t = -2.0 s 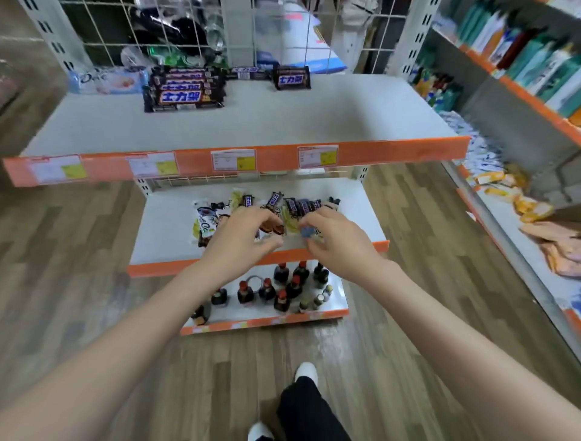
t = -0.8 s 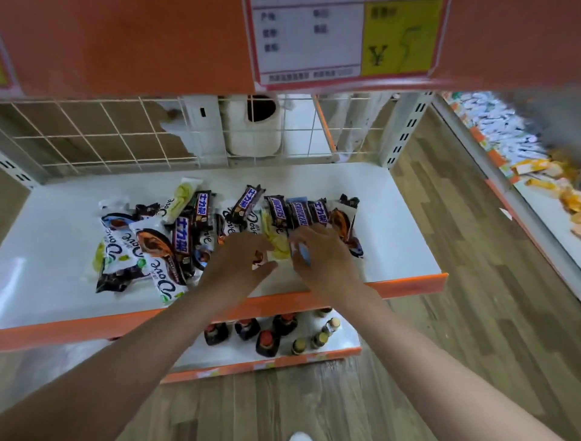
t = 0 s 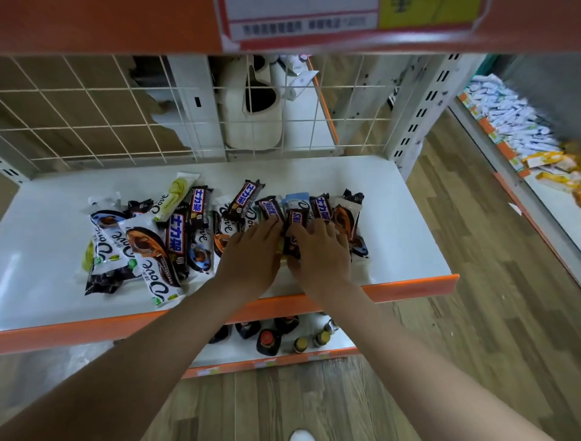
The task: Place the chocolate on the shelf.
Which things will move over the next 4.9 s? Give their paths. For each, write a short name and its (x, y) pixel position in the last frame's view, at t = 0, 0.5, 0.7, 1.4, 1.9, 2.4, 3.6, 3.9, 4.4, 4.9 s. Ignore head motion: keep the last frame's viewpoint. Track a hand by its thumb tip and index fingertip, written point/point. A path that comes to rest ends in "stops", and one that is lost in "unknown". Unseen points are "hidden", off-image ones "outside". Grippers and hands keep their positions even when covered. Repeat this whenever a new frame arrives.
small Snickers bar: (271, 212) (257, 232) (253, 226) (253, 261) (245, 266) (242, 275) (226, 278) (213, 306) (76, 410) hidden
small Snickers bar: (295, 224) (286, 257) (285, 254) (292, 251) (293, 246) (290, 239) (281, 262) (283, 290) (238, 401) hidden
left hand: (281, 248)/(283, 211) (252, 265)/(265, 237) (262, 264)/(275, 221) (237, 255)/(243, 245) (243, 277)/(234, 256) (235, 266)/(242, 236) (225, 289)/(214, 268) (215, 320)/(207, 282) outside/(70, 365) unknown
right hand: (292, 248)/(291, 225) (300, 261)/(287, 233) (271, 273)/(281, 233) (300, 253)/(301, 243) (292, 258)/(309, 226) (295, 248)/(299, 220) (290, 266)/(286, 234) (295, 292)/(286, 251) (248, 415)/(248, 318) unknown

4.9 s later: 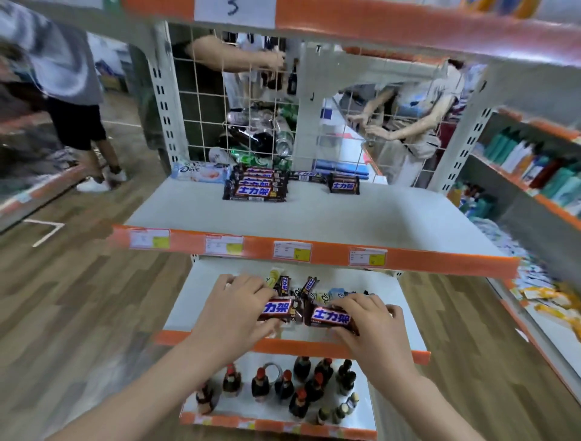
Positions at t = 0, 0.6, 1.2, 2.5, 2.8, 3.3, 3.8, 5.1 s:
small Snickers bar: (277, 308) (287, 235) (323, 193) (344, 189) (347, 192) stops
small Snickers bar: (329, 316) (341, 244) (355, 205) (351, 186) stops
left hand: (275, 332)/(270, 308) (298, 241)/(293, 220) (331, 194)/(328, 184) (350, 190)/(345, 179) (354, 192)/(349, 179) (356, 191)/(353, 184) (342, 185)/(339, 179) (321, 293)/(313, 279)
right hand: (328, 326)/(327, 303) (337, 251)/(341, 228) (356, 206)/(355, 194) (367, 193)/(366, 177) (375, 193)/(372, 177) (375, 194)/(370, 178) (369, 191)/(363, 177) (362, 293)/(352, 276)

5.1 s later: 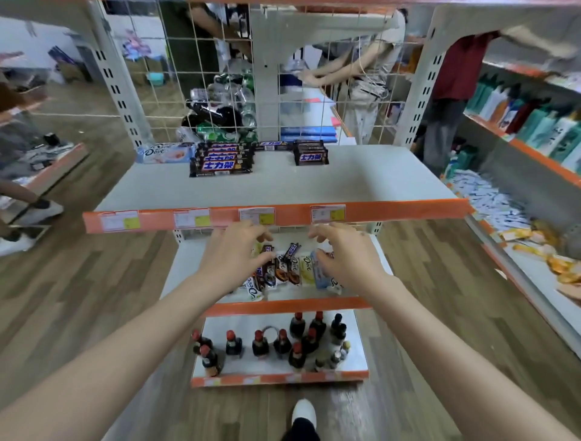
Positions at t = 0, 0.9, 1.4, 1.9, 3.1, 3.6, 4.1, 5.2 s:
light blue Dove bar: (320, 270) (320, 270) (320, 270) (320, 270) (315, 272) (312, 277) (301, 276) (268, 277)
white and brown Dove bar: (339, 269) (339, 269) (339, 269) (339, 269) (333, 273) (330, 274) (318, 271) (303, 275)
left hand: (279, 249)/(272, 238) (297, 305)/(294, 294) (317, 309)/(313, 302) (322, 289)/(318, 281) (307, 282)/(314, 263) (300, 291)/(300, 279) (296, 281)/(297, 267) (260, 277)/(265, 254)
right hand: (317, 245)/(308, 232) (323, 309)/(314, 296) (332, 312)/(323, 300) (338, 287)/(328, 271) (338, 281)/(334, 267) (333, 284)/(332, 269) (322, 281)/(322, 266) (308, 287)/(308, 259)

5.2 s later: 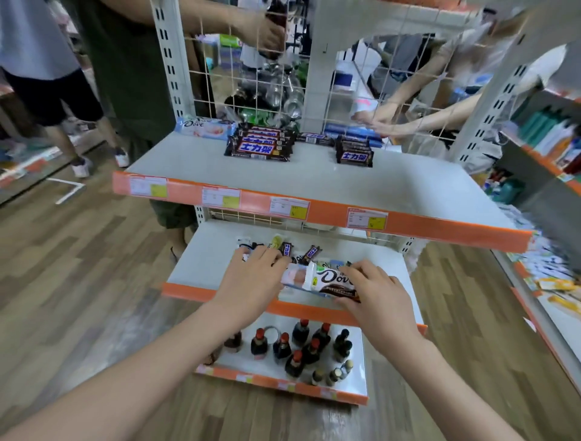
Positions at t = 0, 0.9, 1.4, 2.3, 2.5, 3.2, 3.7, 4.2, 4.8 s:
light blue Dove bar: (292, 275) (279, 161) (259, 146) (202, 130) (205, 131) (214, 130) (204, 129) stops
white and brown Dove bar: (332, 281) (329, 164) (300, 146) (234, 135) (235, 134) (224, 136) (193, 129) (199, 133) (202, 132)
left hand: (282, 273)/(291, 249) (272, 160)/(277, 142) (253, 145)/(256, 127) (186, 130)/(190, 118) (191, 128)/(194, 116) (201, 131)/(201, 115) (182, 138)/(175, 102) (180, 130)/(179, 113) (195, 130)/(194, 113)
right hand: (332, 295)/(337, 264) (322, 174)/(328, 149) (296, 157)/(302, 135) (226, 140)/(235, 121) (227, 140)/(236, 120) (215, 140)/(225, 122) (196, 129)/(196, 118) (200, 135)/(204, 123) (214, 129)/(216, 118)

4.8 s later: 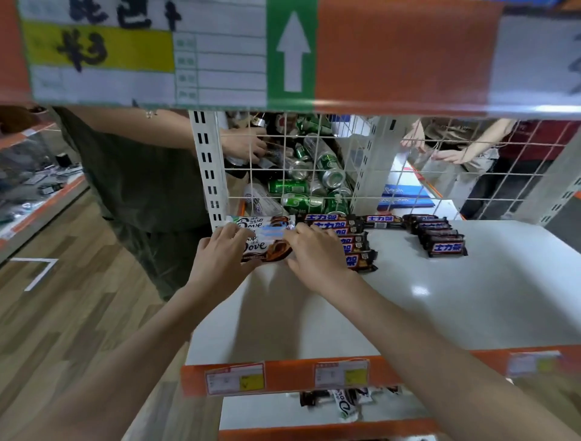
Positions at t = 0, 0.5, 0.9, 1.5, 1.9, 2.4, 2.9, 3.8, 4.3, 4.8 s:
white and brown Dove bar: (379, 375) (379, 375) (379, 375) (379, 375) (379, 375) (379, 375) (379, 375) (391, 389) (390, 391) (386, 393)
left hand: (262, 255)/(253, 230) (361, 276)/(348, 246) (461, 341)/(445, 300) outside outside outside/(386, 421) (385, 393)/(380, 367) (397, 403)/(395, 385) (373, 376)/(386, 360) (372, 380)/(383, 365)
right hand: (287, 251)/(284, 233) (388, 272)/(384, 256) (487, 332)/(475, 305) outside outside (416, 440)/(404, 419) (395, 391)/(391, 371) (407, 404)/(403, 383) (403, 386)/(395, 370) (386, 376)/(401, 366)

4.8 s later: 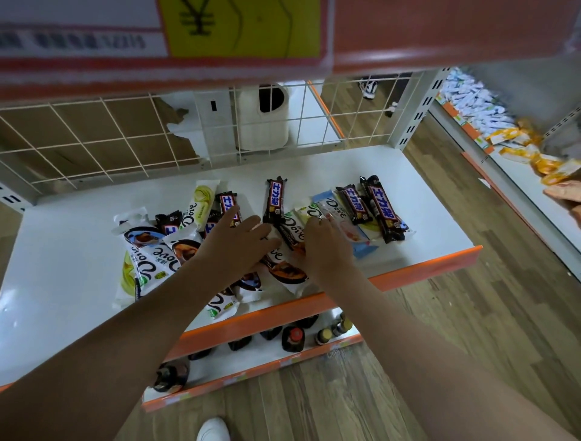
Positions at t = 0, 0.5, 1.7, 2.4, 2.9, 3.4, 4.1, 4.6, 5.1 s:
white and brown Dove bar: (281, 266) (278, 257) (258, 258) (277, 273) (337, 391) hidden hidden hidden hidden
white and brown Dove bar: (293, 233) (300, 233) (297, 250) (332, 255) (527, 358) hidden hidden hidden hidden
left hand: (264, 255)/(280, 231) (267, 255)/(262, 231) (261, 265)/(254, 233) (282, 289)/(265, 245) (379, 440)/(324, 287) unknown
right hand: (283, 245)/(308, 227) (300, 246)/(308, 230) (306, 262)/(303, 231) (345, 271)/(339, 224) (530, 383)/(509, 266) unknown

